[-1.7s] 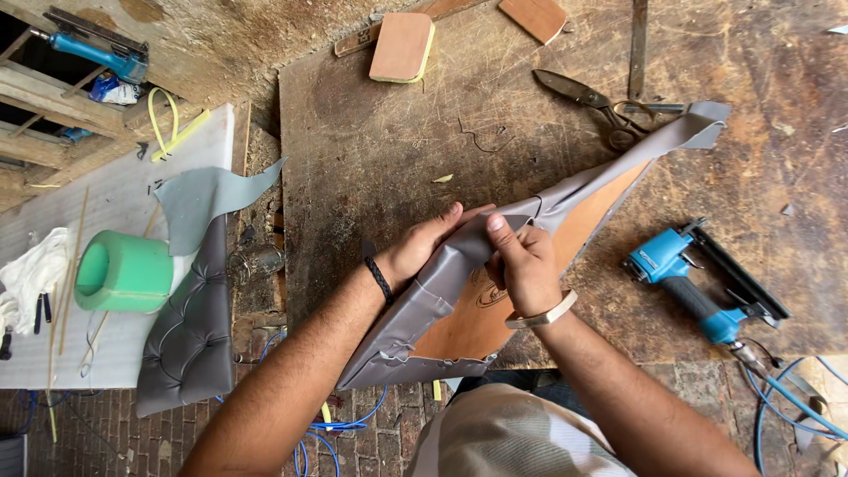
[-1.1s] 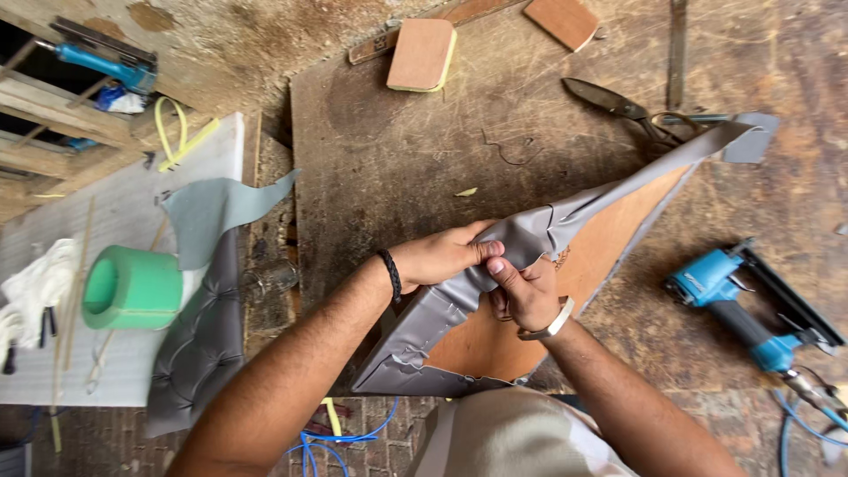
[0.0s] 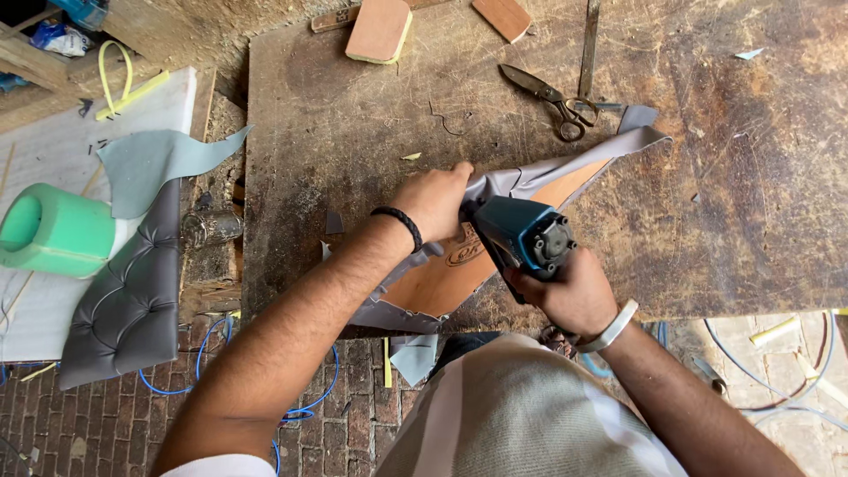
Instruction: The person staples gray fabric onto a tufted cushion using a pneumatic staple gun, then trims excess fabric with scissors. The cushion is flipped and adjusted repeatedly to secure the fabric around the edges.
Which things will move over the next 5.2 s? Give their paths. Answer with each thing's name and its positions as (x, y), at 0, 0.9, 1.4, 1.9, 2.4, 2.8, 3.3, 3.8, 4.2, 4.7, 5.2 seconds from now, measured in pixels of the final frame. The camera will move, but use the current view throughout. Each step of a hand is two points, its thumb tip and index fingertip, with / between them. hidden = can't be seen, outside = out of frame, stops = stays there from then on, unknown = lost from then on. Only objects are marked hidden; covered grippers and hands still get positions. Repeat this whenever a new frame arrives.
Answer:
gray tufted cushion with plywood back: (457, 258) (447, 270) (439, 261) (449, 249) (460, 243) (463, 237) (459, 239) (462, 237) (459, 237) (460, 237) (467, 241)
blue pneumatic staple gun: (523, 241) (510, 255) (500, 257) (512, 261) (506, 242) (548, 237) (529, 209) (526, 208) (527, 214) (526, 221) (550, 208)
left hand: (455, 228)/(462, 184) (439, 247)/(450, 185) (436, 209)/(447, 176) (453, 171)/(470, 175) (484, 170)/(499, 157) (463, 190)/(493, 152) (462, 201)/(498, 156) (459, 202)/(493, 158) (459, 190)/(477, 161) (461, 183)/(482, 160) (462, 190)/(487, 163)
right hand: (512, 279)/(519, 270) (508, 295)/(509, 269) (502, 297)/(512, 289) (509, 301)/(514, 288) (504, 279)/(515, 277) (528, 278)/(533, 259) (517, 249)/(519, 242) (513, 255)/(513, 238) (511, 264)/(510, 244) (517, 271)/(519, 261) (535, 249)/(537, 237)

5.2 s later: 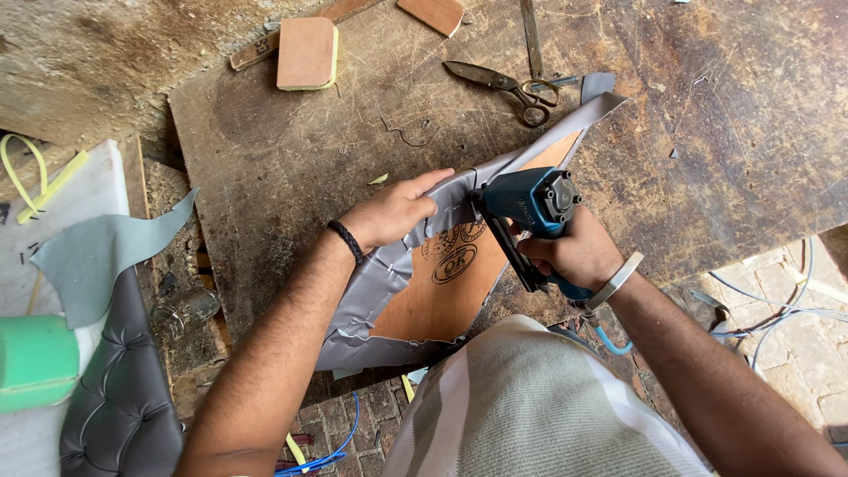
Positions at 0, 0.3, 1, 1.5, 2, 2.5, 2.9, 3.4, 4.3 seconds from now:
gray tufted cushion with plywood back: (450, 260) (444, 260) (444, 259) (431, 243) (436, 225) (448, 237) stops
blue pneumatic staple gun: (530, 212) (536, 230) (577, 232) (611, 229) (612, 219) (695, 222) outside outside (656, 206)
left hand: (430, 209)/(448, 173) (423, 213)/(442, 177) (425, 210)/(436, 176) (386, 186)/(374, 174) (413, 223)/(397, 197) (610, 252)/(607, 185) (730, 338)/(722, 277) (721, 273)/(735, 307) (423, 245)/(412, 236)
right hand: (522, 249)/(520, 235) (527, 267)/(519, 247) (565, 264)/(565, 250) (592, 259)/(600, 216) (604, 252)/(611, 204) (671, 224)/(647, 208) (808, 296)/(780, 276) (773, 284)/(750, 296) (633, 226)/(641, 187)

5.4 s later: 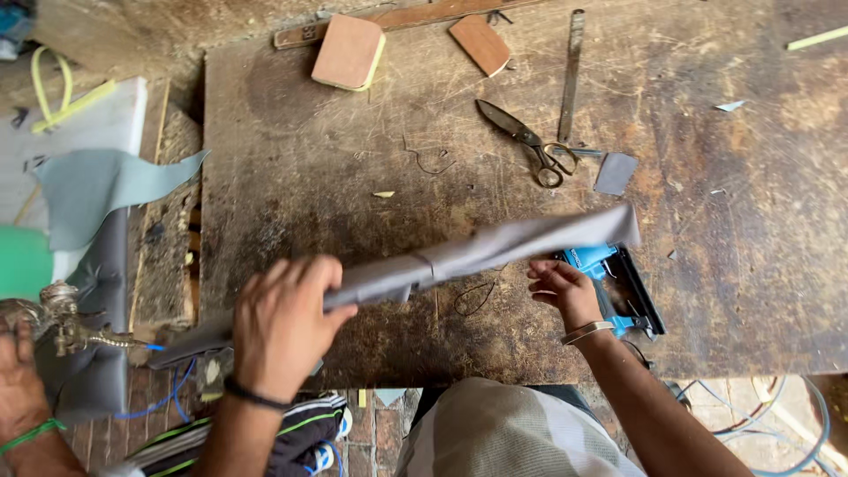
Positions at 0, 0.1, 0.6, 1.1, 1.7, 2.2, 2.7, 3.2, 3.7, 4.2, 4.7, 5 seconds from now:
gray tufted cushion with plywood back: (391, 278) (394, 291) (419, 296) (423, 300) (415, 283) (361, 265) (364, 287) (385, 298) (381, 303) (379, 301) (372, 295) (372, 291)
large metal scissors: (530, 139) (530, 139) (530, 139) (530, 139) (530, 139) (530, 139) (530, 139) (540, 116) (528, 184) (479, 292) (436, 274) (453, 281)
left hand: (347, 306)/(328, 282) (346, 342)/(342, 327) (417, 387)/(411, 376) (480, 296)/(469, 259) (467, 317)/(452, 255) (382, 281)/(379, 226) (365, 236)/(393, 233) (432, 255)/(432, 247) (435, 248)/(431, 248) (433, 255)/(428, 251) (426, 251)/(419, 251) (423, 243)/(417, 245)
right hand: (544, 265)/(535, 263) (549, 265)/(534, 262) (512, 289)/(513, 287) (514, 286)/(517, 286) (496, 270)/(497, 270) (532, 238)/(531, 225) (549, 210)/(556, 193) (564, 159)/(564, 136) (552, 219)/(545, 220) (505, 329)/(523, 359) (454, 312)/(470, 336) (479, 328)/(499, 357)

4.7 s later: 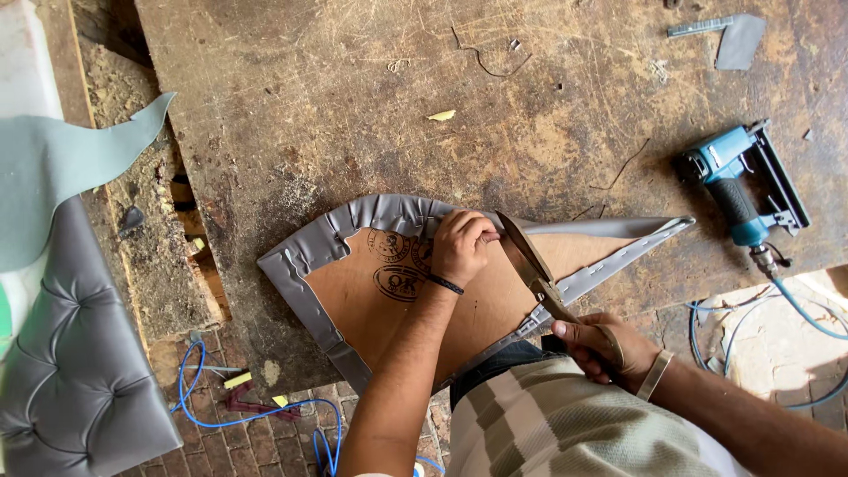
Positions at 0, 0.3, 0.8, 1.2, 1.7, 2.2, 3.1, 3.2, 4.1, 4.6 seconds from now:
gray tufted cushion with plywood back: (424, 285) (424, 282) (414, 277) (411, 274) (410, 277) (412, 271) (407, 266) (406, 271) (397, 268) (395, 265)
large metal scissors: (547, 294) (569, 299) (606, 324) (582, 303) (646, 340) (634, 329) (660, 343) (667, 349) (652, 340) (650, 336)
left hand: (495, 229)/(487, 231) (492, 220)/(483, 221) (522, 228)/(515, 228) (510, 229)/(503, 239) (559, 229)/(541, 200) (568, 254)/(545, 250) (558, 241)/(555, 230) (575, 238)/(570, 213) (567, 250)/(572, 260) (564, 249)/(569, 262)
right hand: (557, 322)/(581, 350) (590, 341)/(617, 372) (618, 362)/(619, 372) (592, 340)/(609, 371) (646, 375)/(660, 414) (608, 363)/(620, 384) (639, 381)/(653, 414) (647, 377)/(661, 416) (627, 374)/(641, 404) (624, 375)/(633, 400)

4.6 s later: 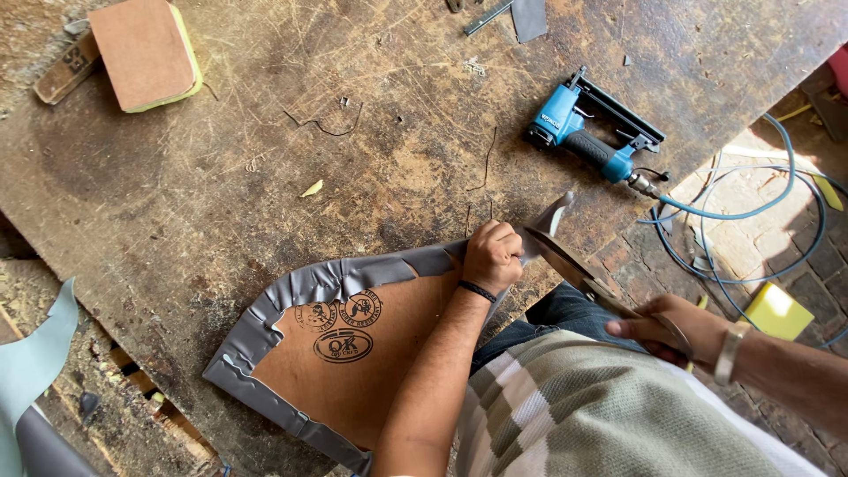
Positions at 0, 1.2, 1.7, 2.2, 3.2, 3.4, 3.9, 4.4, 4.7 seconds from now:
gray tufted cushion with plywood back: (367, 337) (386, 347) (423, 332) (438, 309) (419, 313) (409, 314) (363, 312) stops
large metal scissors: (596, 289) (601, 299) (630, 279) (635, 250) (583, 222) (556, 215) (450, 82) stops
small pale blue fabric scrap: hidden hidden hidden hidden (514, 223) (512, 226) (339, 133) stops
left hand: (506, 247)/(515, 256) (552, 219)/(556, 217) (577, 224)/(579, 219) (596, 220)/(596, 216) (548, 240)/(549, 237) (536, 240)/(535, 236) (530, 193)/(507, 179) (509, 187)/(509, 179) (509, 189)/(504, 182)
right hand: (613, 330)/(637, 349) (633, 324)/(638, 355) (681, 296)/(688, 323) (691, 259)/(705, 272) (635, 233)/(649, 245) (600, 242)/(619, 246) (478, 119)/(486, 118) (550, 163)/(545, 158) (544, 173)/(534, 185)

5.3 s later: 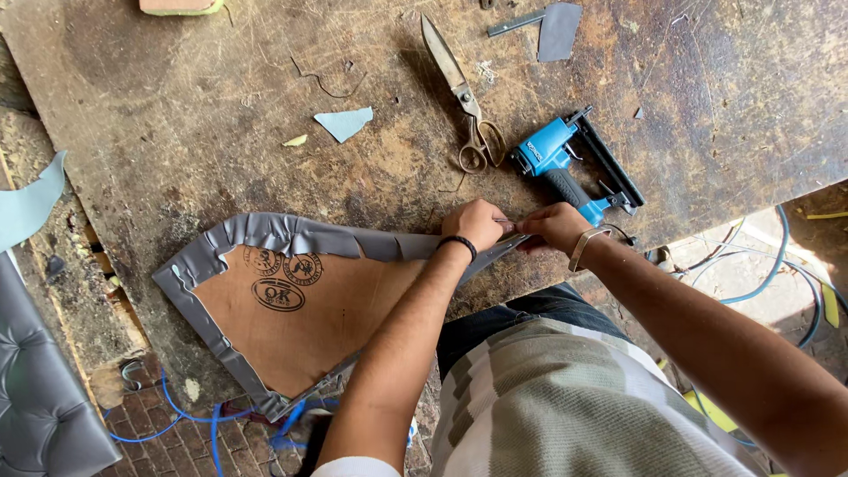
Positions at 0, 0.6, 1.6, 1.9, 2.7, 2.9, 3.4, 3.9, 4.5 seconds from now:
blue pneumatic staple gun: (574, 162) (574, 162) (560, 144) (569, 143) (552, 225) (549, 225) (550, 226) (543, 230) (614, 142)
left hand: (510, 227)/(506, 224) (501, 218)/(508, 219) (506, 237)/(507, 241) (502, 241)/(508, 238) (503, 240)/(506, 236) (503, 241)/(506, 237) (501, 237)/(502, 240) (503, 234)/(502, 239) (513, 242)/(507, 247)
right hand: (522, 224)/(519, 230) (518, 221)/(513, 220) (565, 187)/(588, 137) (566, 195)/(589, 152) (540, 259)/(546, 259) (537, 257)/(543, 258) (531, 255)/(539, 259) (526, 260)/(532, 262) (601, 184)/(622, 140)

